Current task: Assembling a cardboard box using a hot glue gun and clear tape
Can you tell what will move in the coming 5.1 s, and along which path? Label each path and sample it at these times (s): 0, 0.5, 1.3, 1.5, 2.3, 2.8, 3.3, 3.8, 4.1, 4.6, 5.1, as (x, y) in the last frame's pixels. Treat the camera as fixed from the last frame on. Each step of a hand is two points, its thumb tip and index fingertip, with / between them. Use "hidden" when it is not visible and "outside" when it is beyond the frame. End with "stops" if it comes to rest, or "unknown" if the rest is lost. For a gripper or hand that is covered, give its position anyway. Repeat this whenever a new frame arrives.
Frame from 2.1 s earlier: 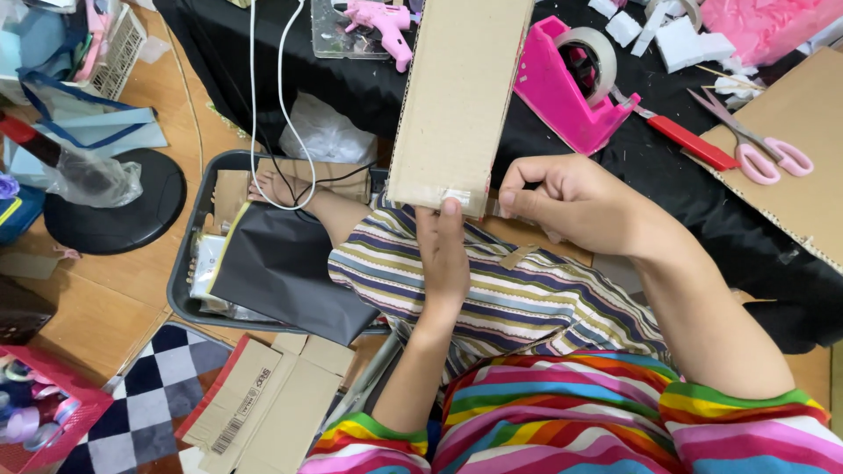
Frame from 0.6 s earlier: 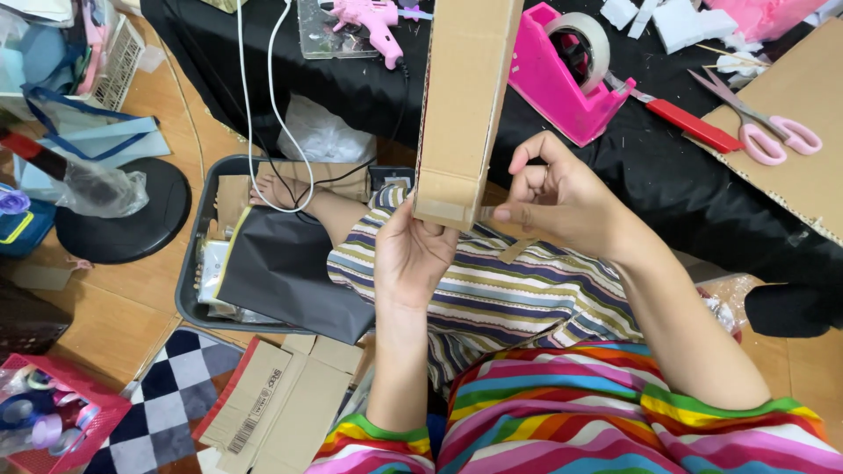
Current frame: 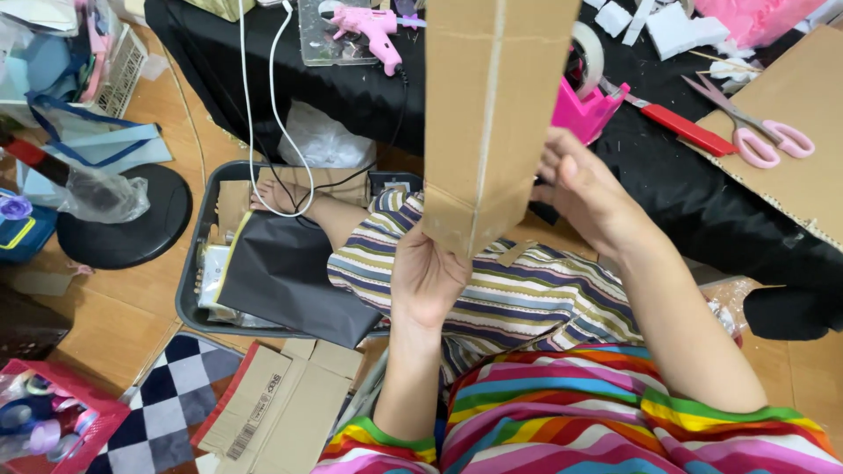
long cardboard box: (495, 105) (531, 115) (548, 99) (534, 99) (461, 101) (456, 97) stops
pink tape dispenser: (584, 95) (584, 95) (584, 95) (584, 95) (584, 95) (584, 95) (552, 83) (550, 70) (555, 72) (552, 76) (545, 75)
left hand: (437, 208)/(450, 190) (448, 202)/(470, 189) (458, 195)/(484, 186) (450, 194)/(471, 180) (409, 189)/(433, 163) (448, 197)/(450, 165) (455, 199)/(468, 176) (451, 192)/(474, 194) (444, 190)/(469, 187) (434, 195)/(465, 182) (425, 198)/(454, 170)
right hand: (568, 158)/(519, 133) (546, 186)/(523, 152) (555, 182)/(543, 146) (542, 170)/(535, 140) (571, 110)/(575, 89) (601, 73)/(606, 90) (624, 72)/(625, 74) (625, 102)/(618, 96) (594, 124)/(594, 129) (604, 104)/(613, 107) (618, 142)/(624, 138)

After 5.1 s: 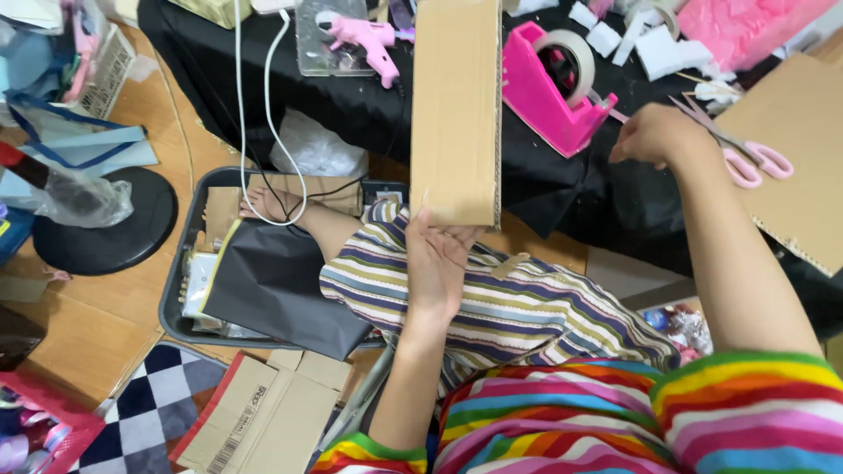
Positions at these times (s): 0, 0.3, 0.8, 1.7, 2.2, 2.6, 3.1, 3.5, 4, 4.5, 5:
long cardboard box: (457, 105) (456, 112) (441, 116) (430, 115) (416, 120) (423, 120) (414, 127) (399, 129) (463, 128) (628, 118) (538, 139)
strip of clear tape: hidden (526, 192) (453, 220) (466, 216) (465, 213) (471, 210) (474, 209) (456, 228) (461, 243) hidden hidden
left hand: (423, 210)/(452, 183) (429, 217)/(453, 259) (442, 214)/(480, 199) (428, 203)/(464, 206) (429, 211)/(425, 177) (446, 204)/(461, 183) (460, 213)/(464, 189) (426, 221)/(446, 205) (412, 209)/(439, 189) (485, 205)/(504, 211) (444, 213)/(457, 216)
right hand: (611, 159)/(616, 155) (539, 184)/(539, 192) (465, 222)/(475, 219) (494, 222)/(509, 195) (495, 208)/(517, 187) (500, 209)/(530, 184) (488, 203)/(519, 189) (471, 224)/(493, 190) (469, 254)/(461, 147) (599, 176)/(584, 117) (519, 213)/(560, 119)

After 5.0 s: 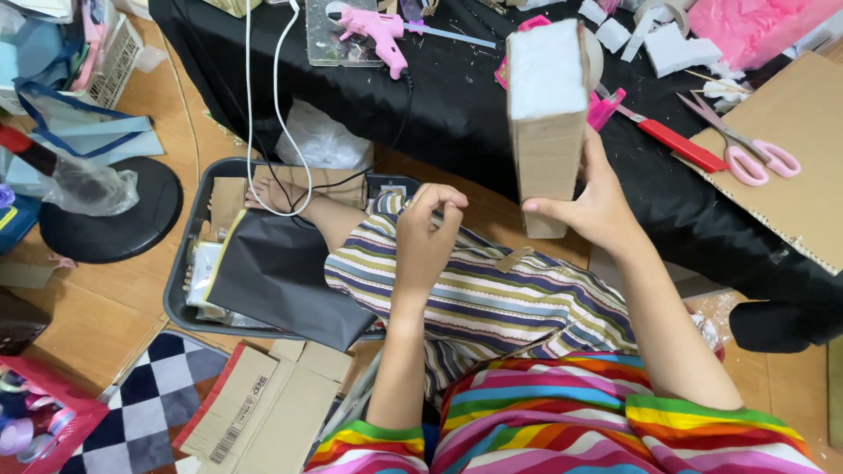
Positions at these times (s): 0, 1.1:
long cardboard box: (547, 132) (518, 145)
left hand: (451, 204)/(464, 206) (436, 185)/(457, 194)
right hand: (525, 205)/(569, 113) (504, 223)/(559, 119)

